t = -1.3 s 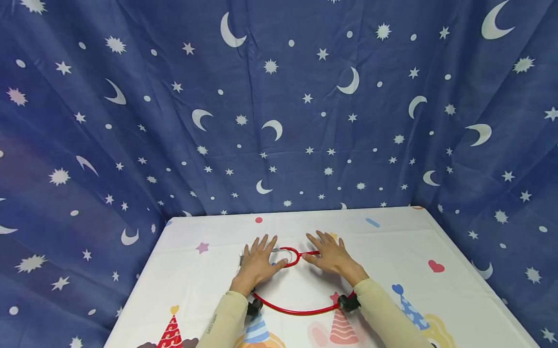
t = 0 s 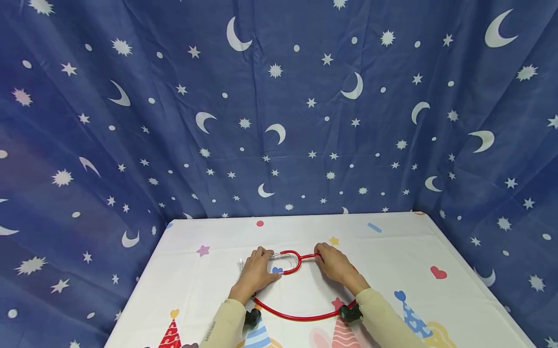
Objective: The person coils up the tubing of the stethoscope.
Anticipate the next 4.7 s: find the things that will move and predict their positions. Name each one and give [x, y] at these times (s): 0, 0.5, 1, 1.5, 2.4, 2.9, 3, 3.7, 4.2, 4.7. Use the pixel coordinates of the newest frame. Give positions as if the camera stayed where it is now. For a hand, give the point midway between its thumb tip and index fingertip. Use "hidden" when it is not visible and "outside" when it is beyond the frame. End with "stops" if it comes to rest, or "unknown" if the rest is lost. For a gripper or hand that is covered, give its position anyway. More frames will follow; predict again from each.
red stethoscope: [300, 259] [300, 254] [302, 244] [304, 240] [302, 241] [309, 250] [311, 252] [321, 262] [323, 264] [314, 252]
left hand: [276, 264] [270, 263] [273, 255] [275, 252] [271, 253] [277, 258] [279, 260] [292, 268] [296, 269] [289, 260]
right hand: [315, 257] [315, 251] [318, 244] [322, 242] [335, 234] [326, 228] [323, 228] [306, 232] [300, 244] [300, 255]

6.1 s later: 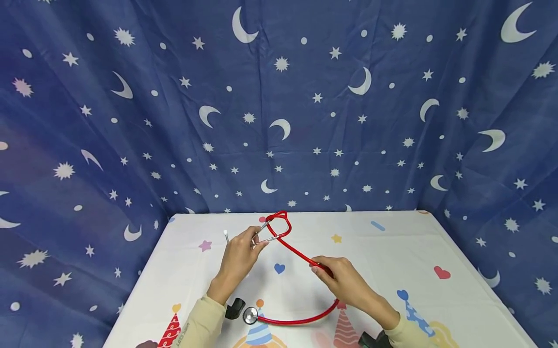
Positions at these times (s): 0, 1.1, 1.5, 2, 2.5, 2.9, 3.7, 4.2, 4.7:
red stethoscope: [282, 228] [291, 232] [300, 238] [309, 248] [314, 256] [314, 253] [303, 238] [294, 229] [287, 226]
left hand: [265, 237] [272, 239] [280, 246] [289, 255] [295, 261] [294, 259] [285, 249] [279, 243] [274, 239]
right hand: [309, 268] [319, 248] [316, 236] [308, 220] [303, 220] [303, 226] [300, 240] [302, 249] [299, 252]

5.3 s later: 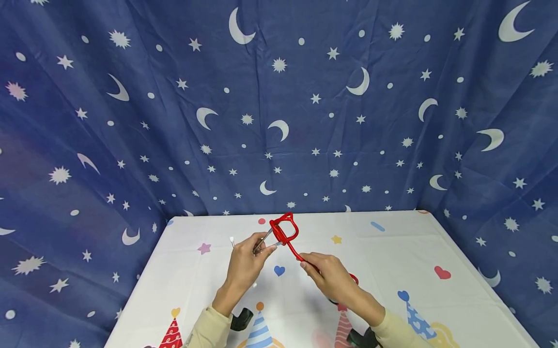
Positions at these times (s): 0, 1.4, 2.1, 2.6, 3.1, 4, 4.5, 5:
red stethoscope: [284, 230] [280, 234] [309, 257] [311, 261] [313, 263] [293, 240] [283, 234] [280, 234]
left hand: [272, 242] [267, 245] [292, 262] [295, 267] [296, 268] [279, 253] [272, 246] [269, 245]
right hand: [298, 261] [309, 273] [313, 240] [308, 233] [306, 238] [303, 251] [300, 263] [301, 269]

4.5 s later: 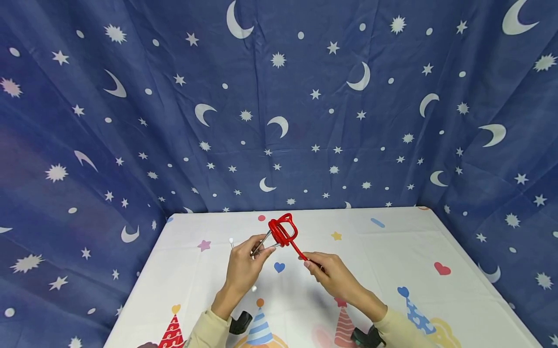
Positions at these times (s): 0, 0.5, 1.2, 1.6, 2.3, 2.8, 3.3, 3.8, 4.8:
red stethoscope: [282, 231] [280, 231] [283, 235] [286, 238] [292, 236] [295, 237] [301, 243] [302, 247] [295, 255]
left hand: [272, 243] [268, 243] [271, 247] [274, 249] [280, 248] [281, 248] [287, 253] [290, 256] [284, 262]
right hand: [300, 261] [300, 266] [297, 273] [295, 273] [303, 269] [305, 261] [309, 248] [310, 244] [305, 252]

